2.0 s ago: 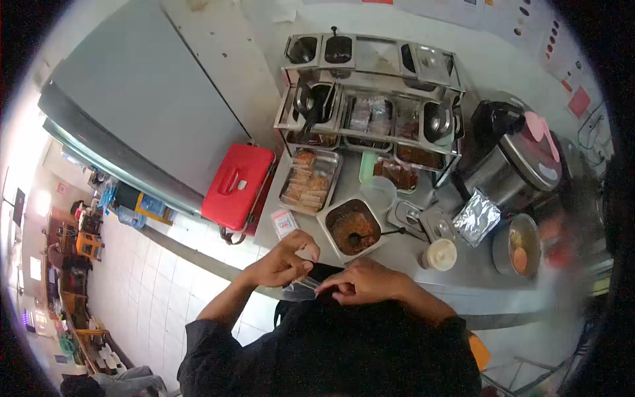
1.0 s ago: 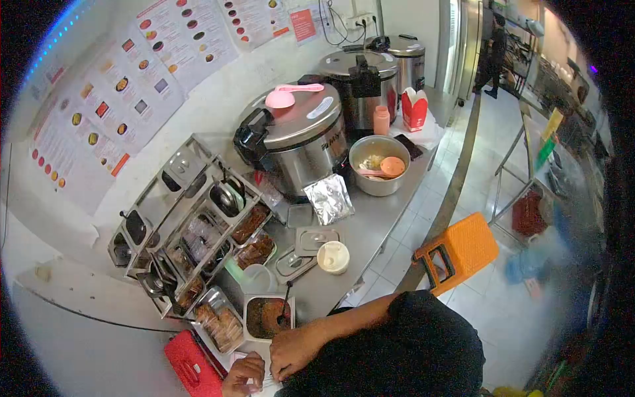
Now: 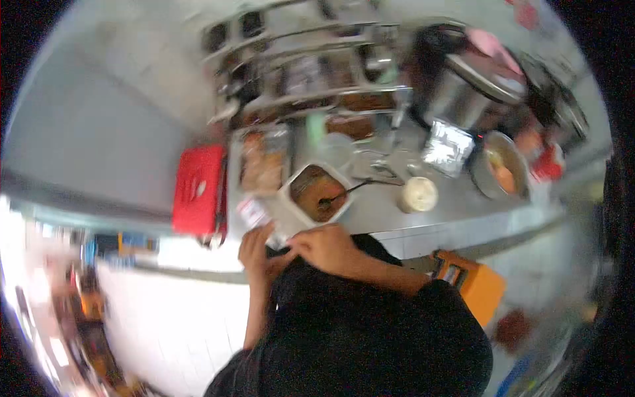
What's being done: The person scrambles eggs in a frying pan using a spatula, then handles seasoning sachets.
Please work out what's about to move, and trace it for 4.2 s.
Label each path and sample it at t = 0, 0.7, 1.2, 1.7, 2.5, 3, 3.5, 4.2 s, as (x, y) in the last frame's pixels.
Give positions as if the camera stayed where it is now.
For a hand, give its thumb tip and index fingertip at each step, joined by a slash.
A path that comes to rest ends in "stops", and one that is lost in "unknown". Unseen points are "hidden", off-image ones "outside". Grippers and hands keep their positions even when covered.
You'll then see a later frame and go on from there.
small clear zip bag: (280, 241) (256, 230) (275, 203) hidden hidden (286, 188) (279, 184) (264, 184)
black long-handled spoon: (345, 193) (333, 191) (338, 188) hidden hidden (341, 204) (327, 214) (340, 201)
left hand: (295, 243)/(272, 225) (272, 240)/(252, 214) (256, 195)/(267, 187) (292, 177)/(294, 170) (291, 180)/(299, 177) (286, 175)/(296, 173) (271, 173)/(284, 170) (264, 187)/(266, 181)
right hand: (294, 248)/(295, 244) (330, 179)/(329, 162) (337, 179)/(337, 176) (345, 200)/(336, 194) (336, 208)/(333, 206) (342, 200)/(343, 198) (337, 212)/(334, 208) (346, 202)/(347, 203)

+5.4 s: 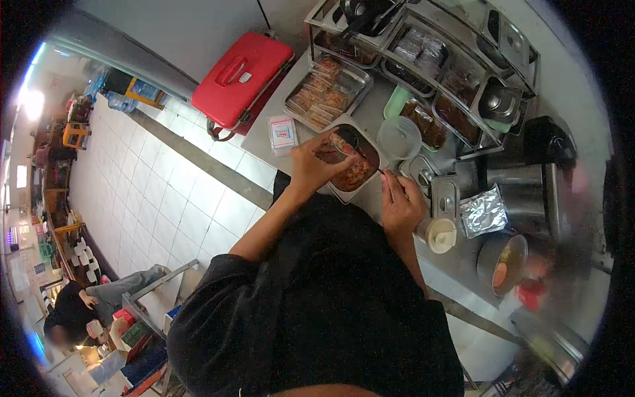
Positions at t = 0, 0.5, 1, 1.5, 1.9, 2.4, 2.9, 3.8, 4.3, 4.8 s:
small clear zip bag: (337, 148) (340, 149) (342, 144) (336, 144) (333, 149) (338, 160) (346, 160) (349, 166) (345, 171) (349, 171)
black long-handled spoon: (369, 162) (365, 156) (372, 151) (368, 152) (363, 168) hidden hidden (359, 145) stops
left hand: (351, 160)/(335, 129) (353, 158)/(335, 131) (351, 155)/(336, 126) (348, 154)/(333, 127) (349, 164)/(336, 135) (347, 177)/(339, 141) (350, 175)/(344, 142) (334, 170)/(335, 164) (334, 174)/(335, 171) (346, 172)/(345, 168)
right hand: (383, 179)/(388, 170) (385, 179)/(389, 168) (384, 176)/(390, 166) (384, 173)/(387, 163) (365, 174)/(372, 158) (348, 162)/(348, 151) (352, 163)/(367, 146) (364, 164)/(365, 158) (359, 168)/(360, 163) (357, 170)/(359, 164)

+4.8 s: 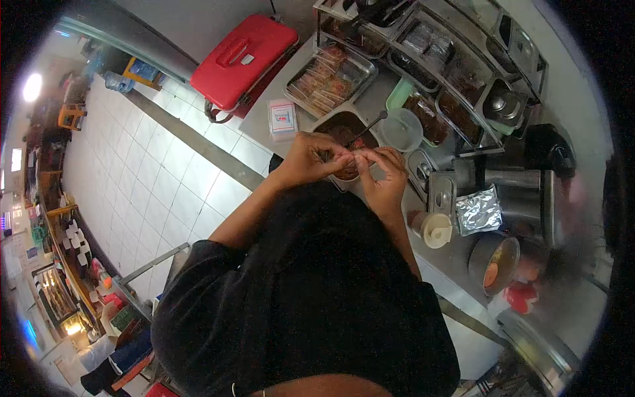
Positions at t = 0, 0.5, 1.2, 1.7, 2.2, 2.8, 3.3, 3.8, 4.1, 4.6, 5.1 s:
small clear zip bag: (351, 159) (356, 156) (351, 161) (345, 76) (342, 88) (342, 88) (342, 88) (342, 88) (342, 88) (342, 88) hidden
small clear zip bag: hidden hidden hidden hidden hidden (276, 137) (254, 122) (264, 138) (334, 185) (359, 190) (316, 252)
left hand: (347, 159)/(346, 155) (341, 158)/(340, 153) (348, 159)/(350, 154) (342, 90)/(346, 82) (284, 157)/(283, 148) (285, 150)/(280, 138) (280, 130)/(273, 127) (269, 145)/(264, 144) (320, 174)/(316, 181) (353, 182)/(352, 169) (329, 245)/(331, 233)
right hand: (359, 158)/(362, 152) (372, 153)/(372, 149) (360, 158)/(361, 154) (365, 172)/(371, 155) (345, 179)/(347, 162) (340, 186)/(344, 168) (340, 186)/(344, 169) (342, 189)/(347, 168) (327, 191)/(334, 156) (369, 205)/(371, 197) (295, 271)/(317, 268)

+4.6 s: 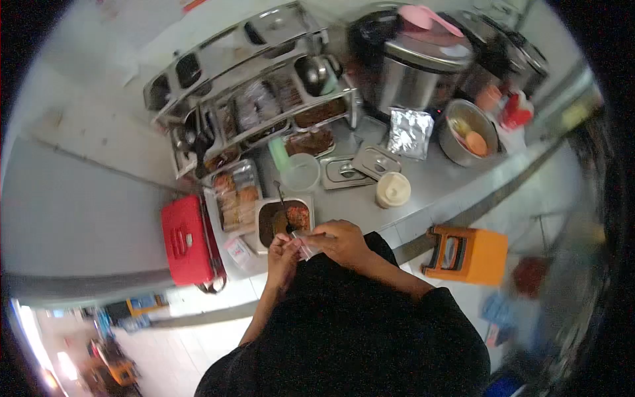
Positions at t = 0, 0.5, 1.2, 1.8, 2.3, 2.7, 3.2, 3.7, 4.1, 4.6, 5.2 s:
small clear zip bag: (302, 244) (327, 302) (460, 390) (507, 390) outside outside outside outside outside stops
left hand: (296, 243)/(288, 237) (333, 289)/(324, 281) (460, 388)/(466, 379) (506, 392)/(507, 391) outside outside outside outside outside stops
right hand: (314, 244)/(308, 240) (326, 326)/(337, 310) (458, 395)/(458, 395) (504, 394)/(505, 391) outside outside unknown

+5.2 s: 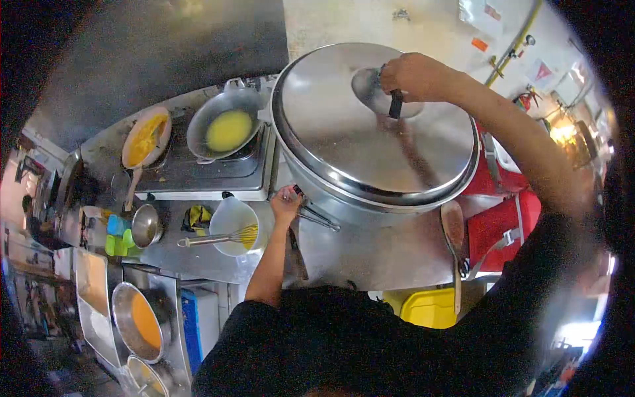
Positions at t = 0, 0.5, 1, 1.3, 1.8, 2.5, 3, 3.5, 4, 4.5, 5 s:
small clear zip bag: (291, 196) (290, 199) (288, 263) (282, 268) (282, 269) (268, 280) (261, 289) (255, 292) (256, 294) (254, 296) hidden
large steel rice cooker lid: (377, 117) (376, 116) (377, 114) (379, 111) (378, 112) (386, 103) (379, 113) (381, 107) (395, 104) (392, 109) (386, 128)
left hand: (300, 195)/(294, 188) (298, 197)/(289, 187) (301, 264)/(287, 248) (293, 270)/(282, 257) (286, 270)/(281, 261) (275, 276)/(271, 271) (267, 284)/(264, 279) (259, 288)/(258, 283) (260, 289)/(259, 284) (258, 292)/(258, 290) (236, 355)/(240, 357)
right hand: (402, 94)/(399, 90) (399, 90)/(399, 87) (403, 82)/(401, 73) (404, 77)/(398, 69) (403, 76)/(395, 65) (406, 67)/(389, 61) (389, 85)/(383, 75) (398, 81)/(396, 78) (409, 75)/(406, 72) (414, 75)/(407, 72) (414, 74)/(403, 70)

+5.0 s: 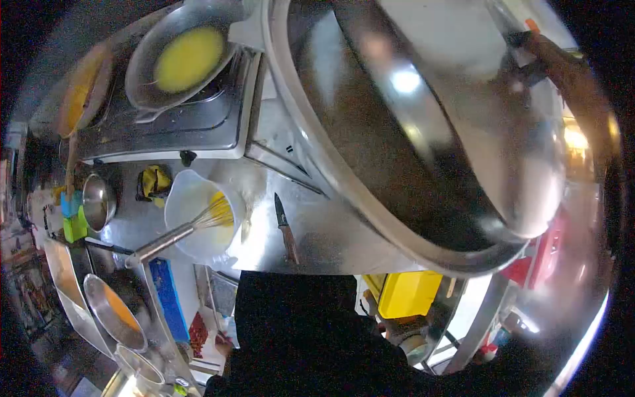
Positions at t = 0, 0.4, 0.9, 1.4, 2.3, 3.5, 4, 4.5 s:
large steel rice cooker lid: (471, 109) (460, 77) (463, 68) (483, 86) (463, 85) (437, 28) stops
slotted spatula: (92, 83) (92, 83) (92, 83) (92, 83) (92, 83) (92, 83) (88, 86) (57, 128)
left hand: (218, 327)/(223, 327) (220, 314)/(225, 315) (224, 315)/(229, 315) (230, 333)/(238, 331) (245, 332)/(252, 330) (116, 263)/(126, 261) (59, 195)/(65, 188) (69, 170)/(77, 167)
right hand: (543, 62)/(529, 45) (544, 60)/(532, 41) (516, 31)/(501, 11) (567, 85)/(557, 69) (534, 52)/(511, 17) (46, 250)/(34, 204) (91, 107)/(96, 91) (44, 124)/(48, 113)

